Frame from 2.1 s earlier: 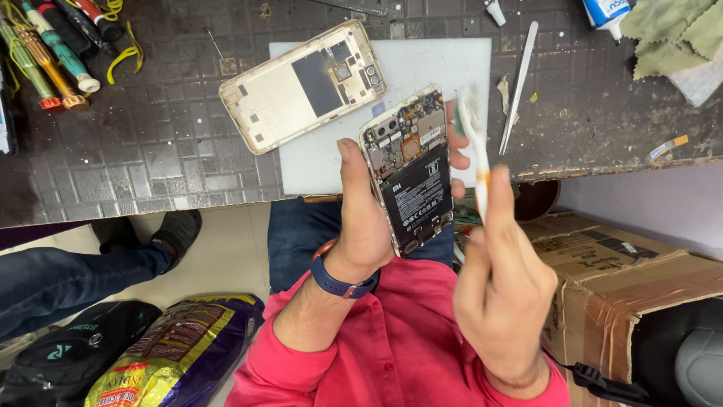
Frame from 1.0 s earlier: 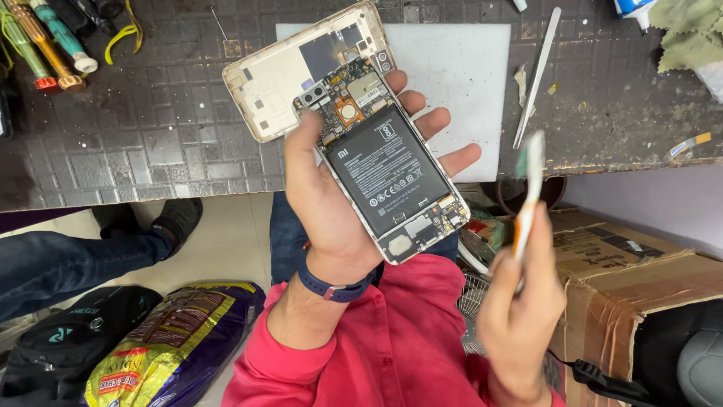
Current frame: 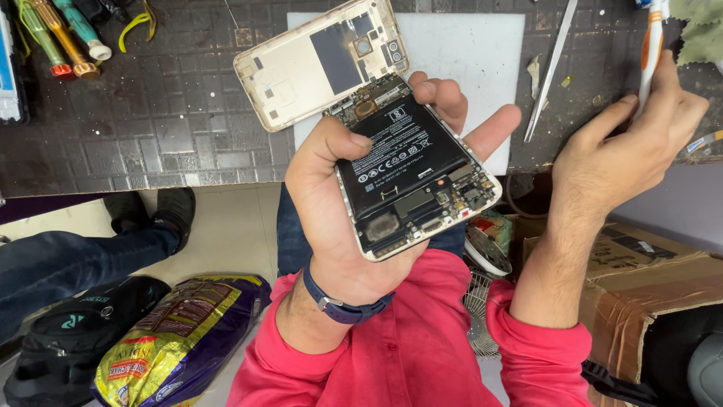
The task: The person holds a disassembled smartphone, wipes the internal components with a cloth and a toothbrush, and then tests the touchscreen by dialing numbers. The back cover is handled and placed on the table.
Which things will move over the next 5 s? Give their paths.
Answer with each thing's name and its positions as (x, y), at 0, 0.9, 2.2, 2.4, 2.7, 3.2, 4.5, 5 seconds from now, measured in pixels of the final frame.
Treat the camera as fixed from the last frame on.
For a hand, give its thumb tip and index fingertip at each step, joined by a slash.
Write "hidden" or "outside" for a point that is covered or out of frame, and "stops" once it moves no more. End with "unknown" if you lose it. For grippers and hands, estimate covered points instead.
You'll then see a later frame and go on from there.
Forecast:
smartphone without back cover: (407, 165) (402, 135) (429, 85) (431, 90) (437, 97) stops
white and orange toothbrush: (653, 47) (599, 30) stops
left hand: (361, 151)/(404, 109) (400, 120)/(383, 62) (356, 41)/(477, 62) (356, 39)/(481, 68) (364, 41)/(469, 51) (364, 37)/(479, 74) (370, 36)/(484, 63) (372, 37)/(482, 61)
right hand: (627, 116)/(661, 57) (436, 230)/(481, 165) (469, 168)/(484, 144) (426, 197)/(430, 178) (436, 181)/(444, 124) (508, 166)/(507, 85) (494, 143)/(507, 82) (492, 143)/(510, 84)

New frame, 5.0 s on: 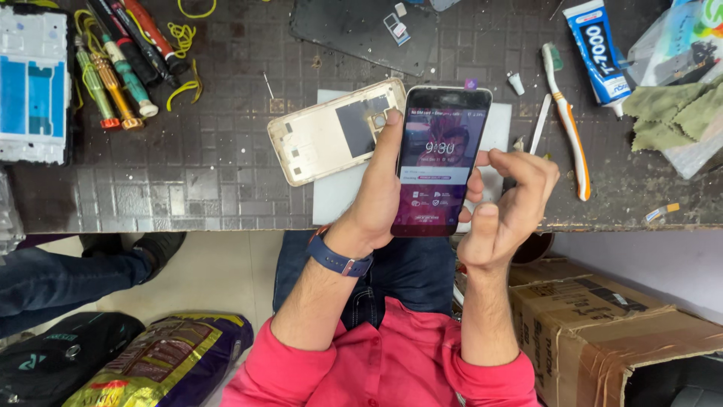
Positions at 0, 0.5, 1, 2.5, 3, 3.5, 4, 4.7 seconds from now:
right hand: (485, 202)/(497, 155) (461, 253)/(455, 202) (495, 239)/(490, 160) (472, 287)/(447, 228) (468, 279)/(447, 225) (437, 260)/(450, 181) (446, 234)/(460, 166) (409, 253)/(426, 183)

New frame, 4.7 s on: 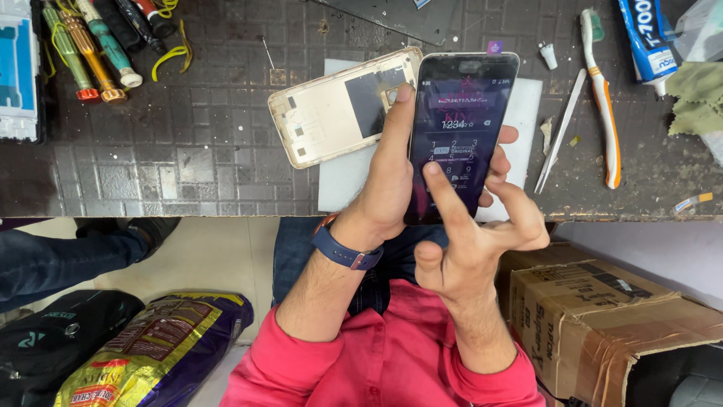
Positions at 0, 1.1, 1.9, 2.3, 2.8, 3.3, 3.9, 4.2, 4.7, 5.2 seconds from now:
left hand: (399, 86)/(502, 132) (391, 87)/(488, 113) (393, 87)/(491, 118) (393, 87)/(495, 125) (394, 86)/(489, 116) (395, 87)/(487, 111) (394, 88)/(485, 110) (392, 85)/(491, 118) (393, 85)/(496, 129) (394, 87)/(484, 108)
right hand: (418, 250)/(437, 170) (461, 256)/(470, 187) (431, 255)/(434, 184) (455, 255)/(454, 185) (474, 241)/(476, 170) (468, 234)/(481, 153) (449, 235)/(455, 156) (459, 246)/(455, 174) (452, 253)/(446, 181) (488, 215)/(501, 128)

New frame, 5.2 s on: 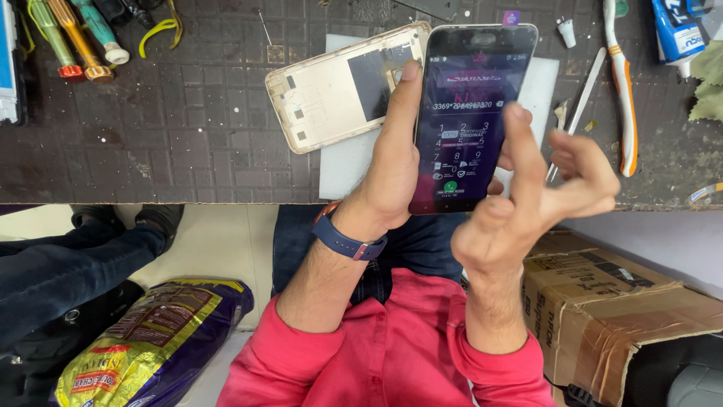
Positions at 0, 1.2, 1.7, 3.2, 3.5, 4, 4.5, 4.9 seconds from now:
smartphone without back cover: (469, 119) (470, 118) (471, 119) (466, 116) (469, 116) (467, 118) (461, 123) (455, 124)
left hand: (406, 67)/(502, 91) (402, 67)/(508, 93) (402, 66)/(507, 97) (398, 58)/(505, 91) (405, 65)/(505, 89) (401, 58)/(505, 94) (392, 51)/(520, 103) (390, 50)/(515, 102)
right hand: (508, 206)/(522, 113) (474, 205)/(517, 165) (465, 203)/(522, 161) (498, 266)/(452, 188) (540, 223)/(501, 102) (545, 246)/(496, 138) (602, 238)/(549, 123) (615, 220)/(555, 109)

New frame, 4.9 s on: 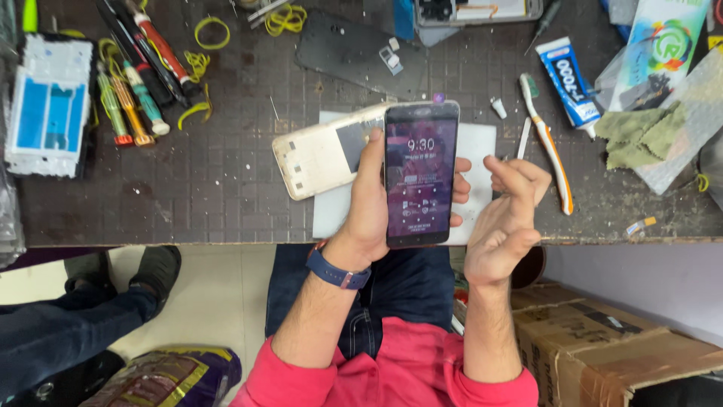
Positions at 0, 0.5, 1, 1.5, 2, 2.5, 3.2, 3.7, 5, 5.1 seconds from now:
left hand: (370, 126)/(461, 157) (373, 127)/(455, 145) (375, 129)/(452, 140) (375, 126)/(462, 153) (375, 127)/(463, 159) (374, 130)/(461, 156) (376, 130)/(460, 152) stops
right hand: (538, 233)/(490, 162) (527, 263)/(452, 191) (530, 260)/(455, 192) (528, 268)/(455, 203) (468, 299)/(421, 231) (498, 300)/(437, 235) (469, 282)/(437, 206) (457, 276)/(436, 202) (470, 250)/(469, 163) (477, 249)/(473, 162)

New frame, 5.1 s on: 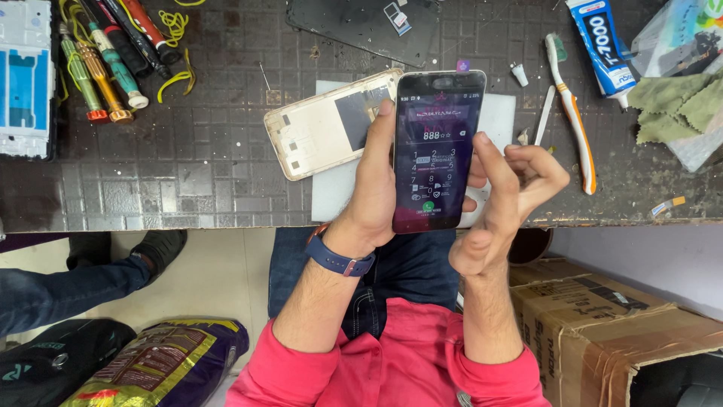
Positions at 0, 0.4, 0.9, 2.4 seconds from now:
left hand: (379, 103)/(471, 125) (379, 104)/(467, 123) (377, 101)/(467, 117) (369, 104)/(461, 113)
right hand: (487, 238)/(485, 137) (468, 224)/(477, 136) (434, 225)/(472, 152) (498, 254)/(462, 174)

